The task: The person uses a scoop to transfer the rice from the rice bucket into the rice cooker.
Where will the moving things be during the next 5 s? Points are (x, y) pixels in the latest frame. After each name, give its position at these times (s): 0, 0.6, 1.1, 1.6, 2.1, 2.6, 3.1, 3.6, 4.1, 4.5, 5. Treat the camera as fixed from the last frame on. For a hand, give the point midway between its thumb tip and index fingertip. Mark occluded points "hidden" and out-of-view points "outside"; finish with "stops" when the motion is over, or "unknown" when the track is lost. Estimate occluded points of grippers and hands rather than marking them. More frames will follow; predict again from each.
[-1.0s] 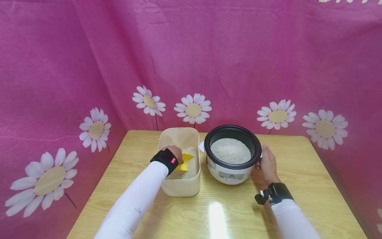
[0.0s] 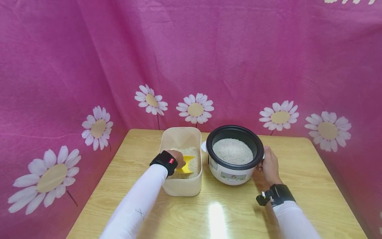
yellow plastic scoop: (186, 164) (186, 163) (187, 161) (187, 159) (187, 158) (187, 157) (187, 155) (186, 151) (184, 147) (181, 147) (178, 145)
left hand: (183, 163) (182, 163) (183, 163) (183, 162) (183, 161) (183, 160) (183, 159) (181, 156) (180, 153) (176, 153) (174, 153)

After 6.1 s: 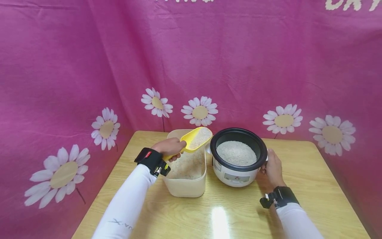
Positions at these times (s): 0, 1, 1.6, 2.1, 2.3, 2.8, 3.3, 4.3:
yellow plastic scoop: (193, 141) (222, 138) (230, 140) (231, 142) (231, 140) (228, 138) (223, 136) (172, 137)
left hand: (186, 150) (215, 144) (221, 146) (221, 146) (221, 145) (217, 143) (213, 140) (167, 147)

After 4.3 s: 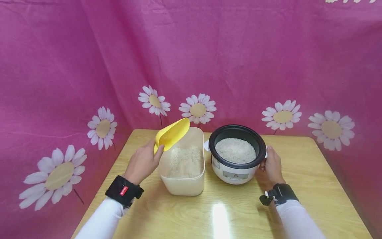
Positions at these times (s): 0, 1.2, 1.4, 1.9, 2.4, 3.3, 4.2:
yellow plastic scoop: (169, 136) (136, 187) (135, 189) (132, 196) (134, 201) (141, 203) (141, 204)
left hand: (164, 146) (134, 197) (133, 200) (131, 207) (133, 212) (138, 215) (139, 216)

